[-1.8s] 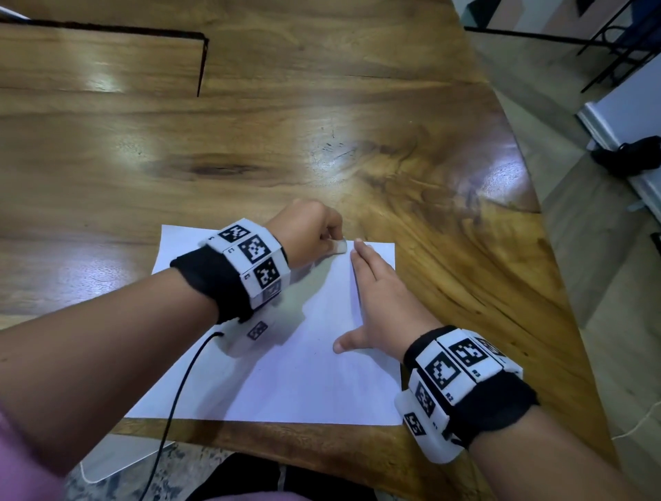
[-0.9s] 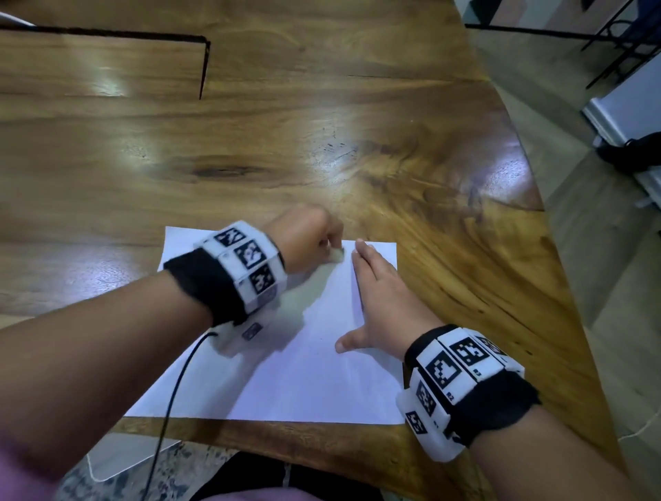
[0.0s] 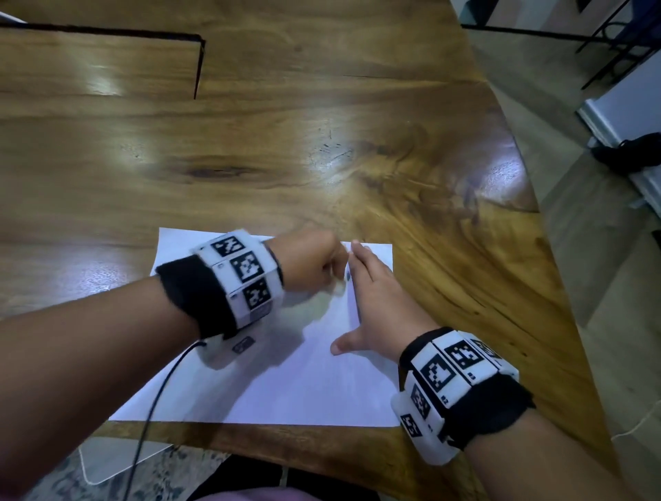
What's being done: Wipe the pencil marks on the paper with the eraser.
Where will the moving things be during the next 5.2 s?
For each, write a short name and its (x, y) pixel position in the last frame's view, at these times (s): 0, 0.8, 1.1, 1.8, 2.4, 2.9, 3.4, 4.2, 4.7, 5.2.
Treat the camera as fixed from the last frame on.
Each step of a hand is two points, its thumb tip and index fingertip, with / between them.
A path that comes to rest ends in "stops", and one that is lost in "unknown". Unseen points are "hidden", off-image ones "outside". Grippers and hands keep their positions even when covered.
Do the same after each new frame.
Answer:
small white eraser: (337, 286) (320, 322) (347, 257) (326, 351) (334, 301) (340, 317) (320, 387) (344, 342) (348, 354) (352, 390)
left hand: (342, 280)/(343, 273) (330, 314)/(329, 303) (354, 253)/(347, 252) (326, 340)/(331, 341) (342, 296)/(341, 292) (348, 313)/(345, 312) (318, 374)/(323, 384) (351, 337)/(343, 346) (360, 345)/(354, 351) (359, 382)/(353, 389)
right hand: (326, 348)/(350, 243) (343, 354)/(367, 249) (344, 356)/(369, 251) (344, 367)/(369, 254) (344, 368)/(369, 256) (344, 368)/(369, 256) (356, 381)/(372, 257) stops

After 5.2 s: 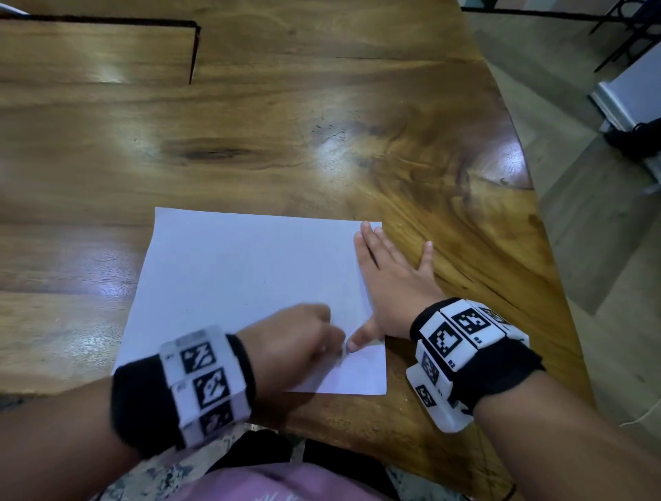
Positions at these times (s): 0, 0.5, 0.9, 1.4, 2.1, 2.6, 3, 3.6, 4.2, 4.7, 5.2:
small white eraser: (337, 357) (335, 368) (333, 342) (334, 340) (346, 216) (345, 226) (345, 230) (350, 238) (333, 289) (363, 230) (361, 250)
left hand: (343, 349)/(339, 357) (335, 353)/(328, 363) (336, 334)/(331, 340) (330, 329)/(333, 334) (353, 214)/(348, 208) (352, 225)/(349, 218) (352, 230)/(346, 224) (354, 231)/(352, 228) (333, 281)/(330, 287) (369, 226)/(365, 221) (364, 242)/(363, 242)
right hand: (343, 353)/(361, 233) (343, 352)/(361, 232) (343, 353)/(361, 232) (342, 348)/(359, 228) (352, 328)/(364, 223) (352, 328)/(365, 223) (352, 327)/(365, 223) (353, 328)/(364, 223) (351, 328)/(365, 223) (356, 333)/(376, 225) (355, 333)/(375, 226)

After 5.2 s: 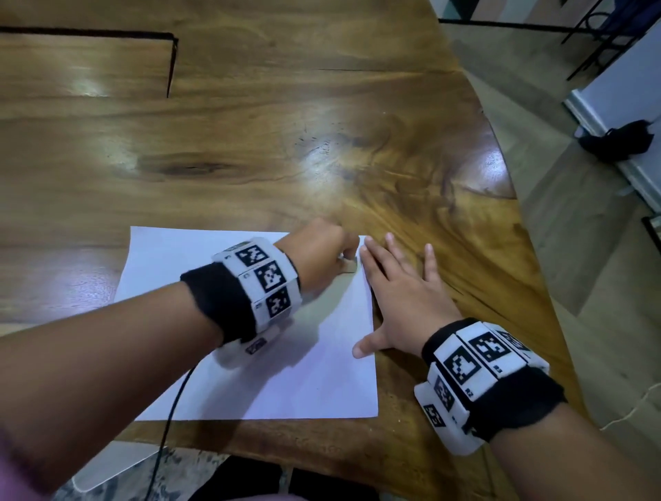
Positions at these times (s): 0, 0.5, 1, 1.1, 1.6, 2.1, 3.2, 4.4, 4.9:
small white eraser: (348, 265) (335, 336) (338, 387) (343, 340) (342, 314) (338, 330) (336, 402) (304, 384) (293, 326)
left hand: (351, 257)/(350, 257) (334, 328)/(335, 332) (342, 377)/(334, 380) (351, 329)/(351, 329) (350, 301)/(349, 301) (344, 320)/(337, 320) (340, 393)/(340, 394) (311, 379)/(298, 386) (301, 325)/(298, 317)
right hand: (344, 352)/(361, 241) (349, 356)/(352, 242) (352, 365)/(354, 245) (352, 364)/(354, 245) (351, 365)/(353, 246) (353, 366)/(355, 246) (351, 362)/(354, 244) (350, 379)/(358, 256) (349, 377)/(352, 255)

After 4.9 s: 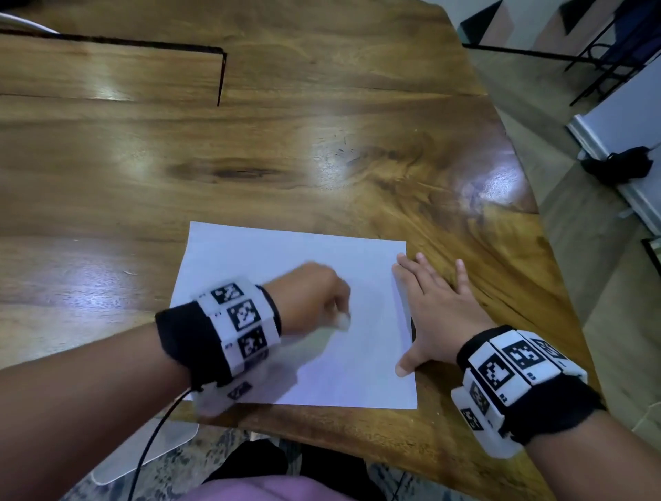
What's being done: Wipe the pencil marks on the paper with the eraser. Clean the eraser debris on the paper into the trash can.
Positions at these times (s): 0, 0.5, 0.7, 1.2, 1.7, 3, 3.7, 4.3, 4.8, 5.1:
small white eraser: (341, 321) (346, 323) (345, 265) (354, 283) (331, 305) (378, 280) (368, 341) (349, 255) (331, 183) (331, 183)
white sheet of paper: (293, 312) (293, 312) (293, 312) (294, 358) (299, 309) stops
left hand: (350, 320)/(345, 313) (358, 317)/(352, 312) (356, 258)/(346, 256) (363, 277)/(362, 269) (341, 303)/(335, 298) (380, 273)/(376, 275) (367, 329)/(369, 332) (347, 254)/(349, 247) (313, 166)/(318, 164) (228, 282)/(221, 244)
right hand: (390, 371)/(392, 259) (391, 371)/(386, 255) (392, 371)/(387, 254) (391, 368)/(387, 255) (381, 363)/(390, 258) (381, 360)/(399, 255) (381, 361)/(397, 254) (385, 361)/(397, 252) (378, 295)/(402, 223) (379, 298)/(403, 247)

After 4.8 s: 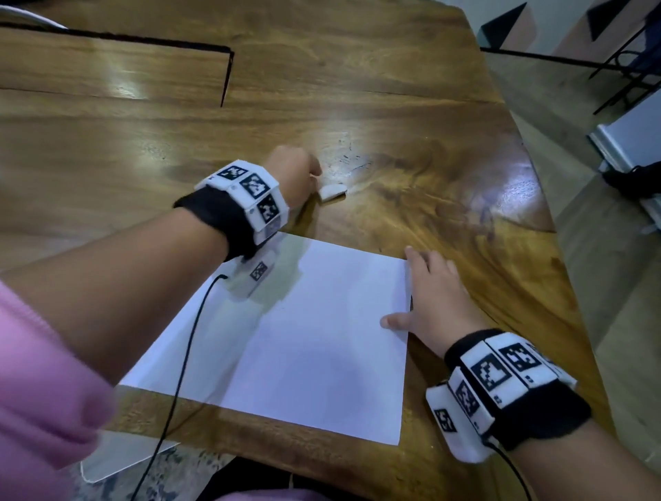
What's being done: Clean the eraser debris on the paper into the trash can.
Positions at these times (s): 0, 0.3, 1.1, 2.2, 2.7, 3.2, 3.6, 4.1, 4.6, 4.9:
white sheet of paper: (286, 329) (286, 329) (292, 327) outside outside outside outside outside outside outside
left hand: (314, 174)/(320, 171) (218, 292)/(214, 251) (191, 332)/(172, 272) unknown
right hand: (376, 314)/(405, 238) (377, 316)/(406, 262) (397, 305)/(392, 282) (105, 362)/(56, 360) outside (136, 439)/(134, 413) (161, 415)/(151, 402) (122, 461)/(120, 439) (112, 470)/(115, 447) (125, 467)/(128, 446)

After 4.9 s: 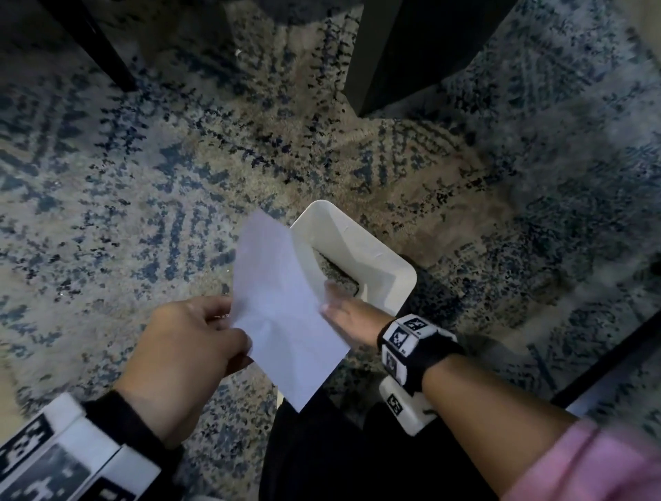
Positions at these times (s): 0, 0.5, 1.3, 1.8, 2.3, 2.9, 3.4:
white sheet of paper: (284, 308) (278, 290) (264, 306) (271, 311) (267, 316) (262, 329) (263, 330)
left hand: (252, 338)/(263, 310) (258, 326)/(277, 312) (229, 332)/(247, 322) (241, 331)/(262, 313) (239, 322)/(263, 294) (234, 336)/(258, 304) (230, 340)/(254, 320)
right hand: (319, 304)/(322, 280) (245, 334)/(242, 287) (314, 285)/(320, 247) (297, 282)/(299, 244) (316, 302)/(323, 275) (251, 298)/(250, 250) (285, 307)/(285, 274)

